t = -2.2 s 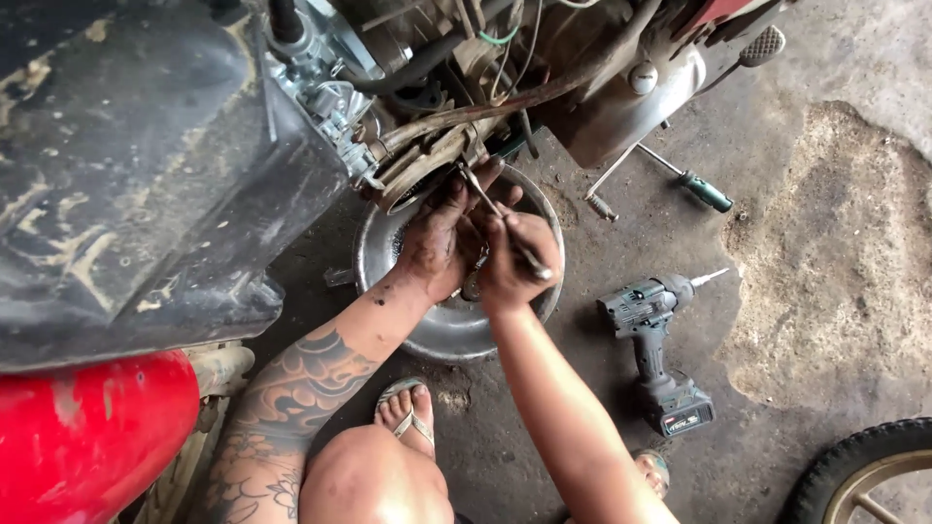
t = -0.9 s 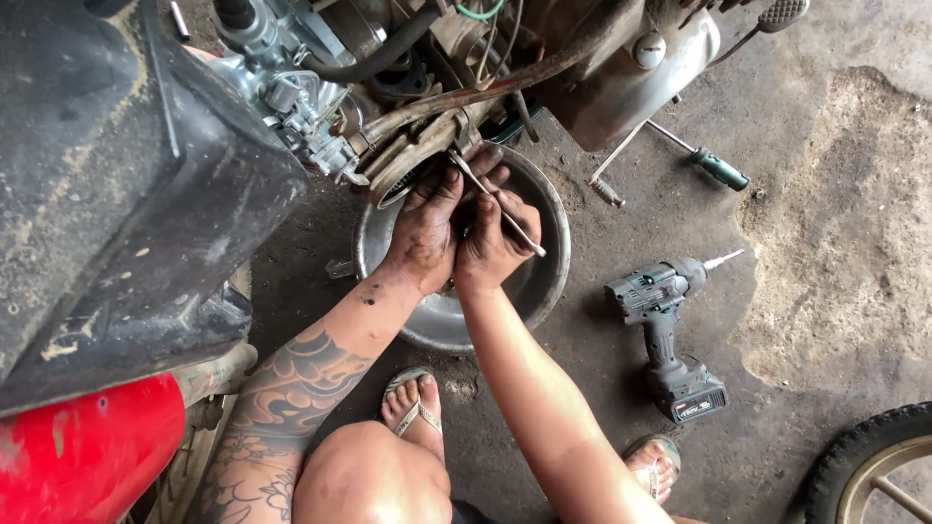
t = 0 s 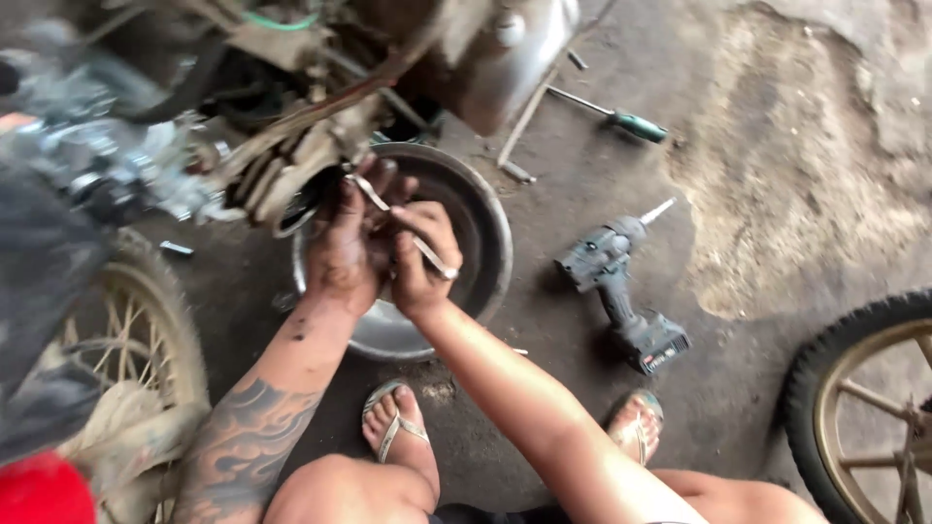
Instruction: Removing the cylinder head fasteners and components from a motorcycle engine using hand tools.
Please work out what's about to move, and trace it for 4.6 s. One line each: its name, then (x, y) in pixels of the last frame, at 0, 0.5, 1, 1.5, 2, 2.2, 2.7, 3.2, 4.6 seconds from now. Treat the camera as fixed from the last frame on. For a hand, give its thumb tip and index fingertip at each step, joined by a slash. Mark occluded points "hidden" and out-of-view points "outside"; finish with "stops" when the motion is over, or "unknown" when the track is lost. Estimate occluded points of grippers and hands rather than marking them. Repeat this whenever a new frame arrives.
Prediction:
silver combination wrench: (402, 227) (406, 217) (396, 206) (396, 204) (382, 192) (394, 198) (381, 183) (396, 203) (386, 200)
left hand: (348, 184)/(369, 158) (362, 197)/(375, 179) (343, 187)/(380, 173) (359, 184)/(385, 157) (363, 185)/(390, 154) (370, 186)/(392, 161) (359, 177)/(387, 151) (357, 185)/(384, 162) (353, 184)/(387, 154)
right hand: (401, 231)/(394, 210) (425, 240)/(414, 225) (413, 229)/(404, 207) (415, 228)/(408, 209) (407, 204)/(409, 213) (417, 216)/(408, 208) (388, 189)/(393, 182) (419, 230)/(415, 210) (401, 223)/(388, 205)

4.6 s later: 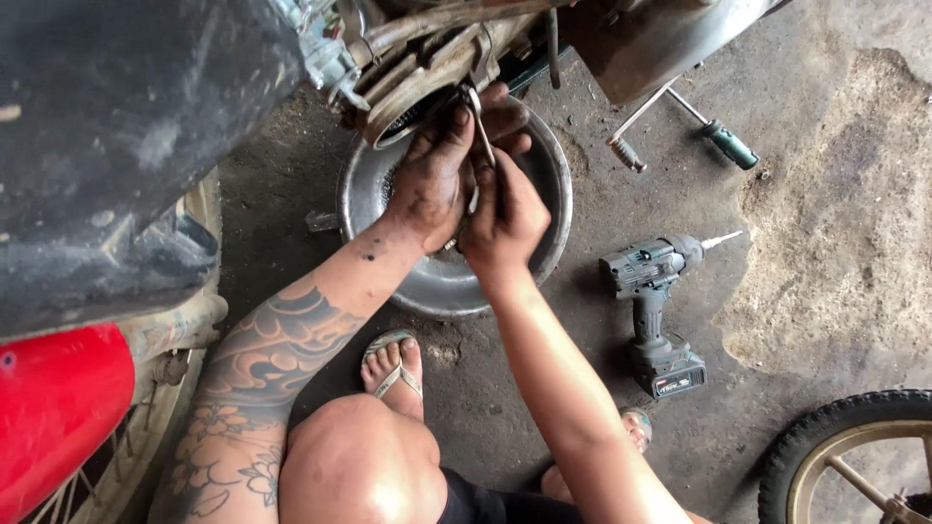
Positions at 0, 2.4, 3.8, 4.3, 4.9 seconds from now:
silver combination wrench: (485, 143) (538, 74) (509, 286) (661, 471) (657, 447)
left hand: (463, 113)/(502, 92) (504, 141)/(501, 109) (480, 82)/(467, 70) (510, 75)/(484, 73) (545, 87)/(489, 72)
right hand: (494, 172)/(484, 148) (495, 71)/(497, 66) (519, 282)/(504, 278) (665, 478)/(673, 479) (666, 466)/(672, 456)

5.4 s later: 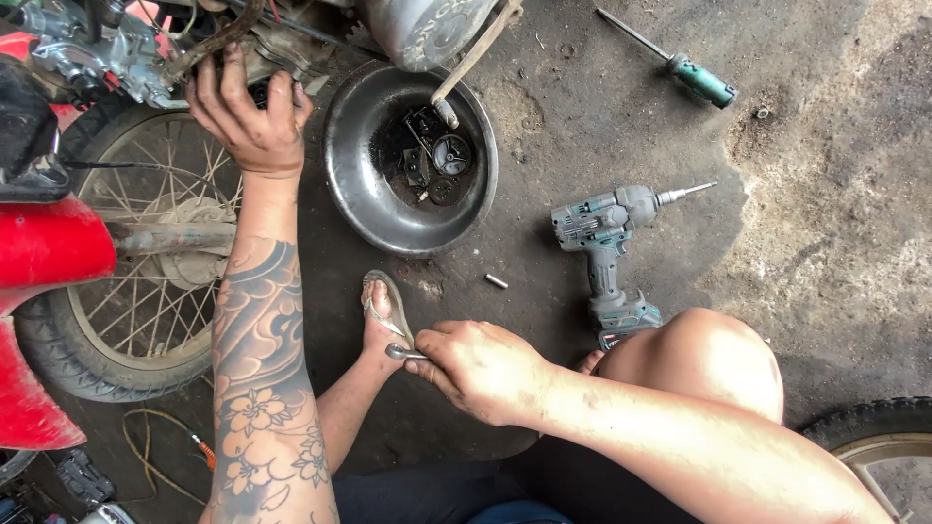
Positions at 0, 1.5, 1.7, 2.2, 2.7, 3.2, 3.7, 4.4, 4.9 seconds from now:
silver combination wrench: (414, 355) (323, 131) (318, 129) (300, 119) (321, 127) (331, 127) (322, 79) (326, 125) (307, 99)
left hand: (291, 89)/(278, 77) (270, 73)/(265, 77) (270, 75)/(264, 75) (266, 80)/(256, 71) (275, 80)/(250, 67) (271, 82)/(249, 68) (269, 83)/(249, 65) (274, 83)/(251, 68) (279, 86)/(252, 63)
right hand: (406, 366)/(434, 369) (331, 149)/(323, 136) (330, 153)/(318, 139) (277, 114)/(278, 101) (329, 143)/(322, 132) (340, 143)/(331, 130) (297, 81)/(290, 64) (327, 144)/(319, 131) (282, 87)/(272, 75)

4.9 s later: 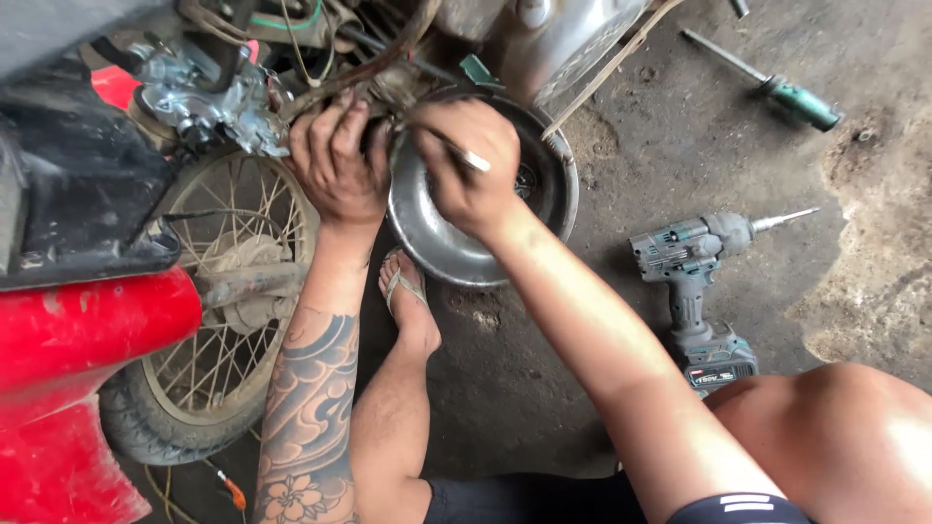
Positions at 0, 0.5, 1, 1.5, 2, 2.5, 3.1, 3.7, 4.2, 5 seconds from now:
silver combination wrench: (444, 144) (430, 167) (436, 145) (423, 171) (408, 151) (433, 165) stops
right hand: (421, 134)/(405, 120) (431, 191)/(416, 173) (414, 139)/(407, 132) (423, 190)/(409, 170) (396, 152)/(395, 141) (428, 179)/(415, 161) (430, 190)/(410, 164) (429, 181)/(418, 170) (412, 153)/(405, 143) (414, 165)/(403, 148)

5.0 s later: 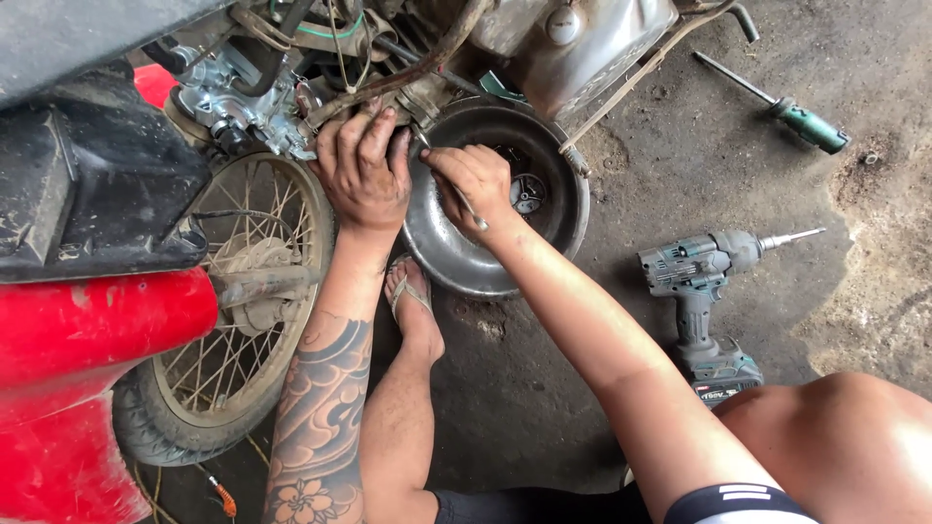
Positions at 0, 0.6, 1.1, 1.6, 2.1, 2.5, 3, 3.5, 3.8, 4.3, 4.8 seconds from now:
silver combination wrench: (450, 179) (457, 184) (428, 96) (452, 178) (464, 171) (453, 182) (409, 150) (495, 187) (498, 200) (499, 196) (493, 193)
left hand: (404, 129)/(389, 111) (405, 127)/(384, 115) (393, 127)/(378, 111) (404, 132)/(382, 107) (403, 127)/(385, 112) (403, 125)/(385, 115) (390, 125)/(382, 114) (414, 131)/(398, 133) (412, 124)/(406, 124) stops
right hand: (434, 172)/(424, 155) (442, 174)/(427, 158) (405, 118)/(418, 119) (429, 165)/(415, 153) (436, 155)/(423, 143) (432, 164)/(418, 152) (405, 144)/(401, 129) (477, 175)/(464, 159) (481, 184)/(467, 173) (482, 181)/(470, 170) (474, 178)/(461, 168)

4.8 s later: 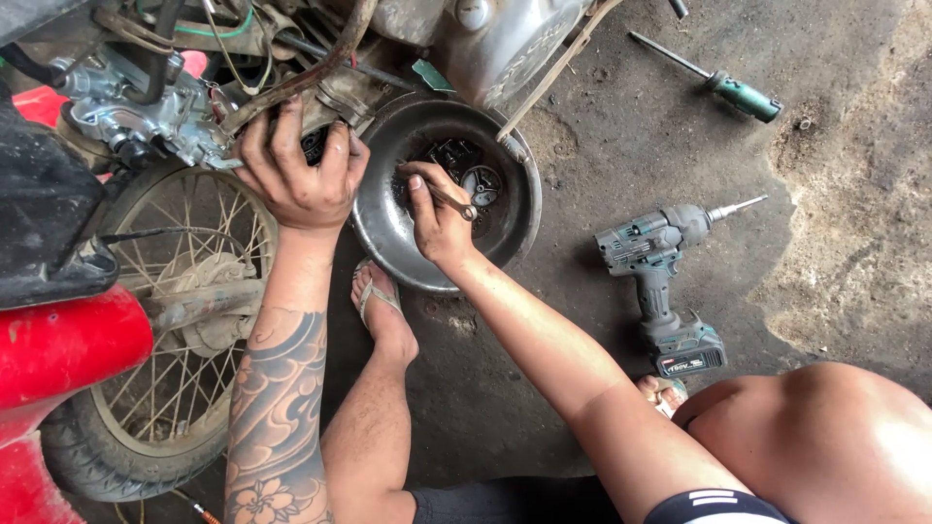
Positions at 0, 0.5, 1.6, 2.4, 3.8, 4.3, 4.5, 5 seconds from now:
silver combination wrench: (437, 191) (431, 191) (429, 189) (412, 178) (372, 177) (391, 176) (384, 180) (381, 177)
left hand: (334, 131)/(335, 130) (330, 129)/(334, 134) (339, 129)/(332, 131) (340, 137)/(319, 138) (327, 131)/(312, 132) stops
right hand: (415, 177)/(403, 168) (407, 179)/(396, 172) (407, 180)/(396, 174) (394, 177)/(401, 163) (356, 160)/(350, 143) (371, 171)/(360, 151) (365, 173)/(354, 149) (359, 161)/(352, 147)

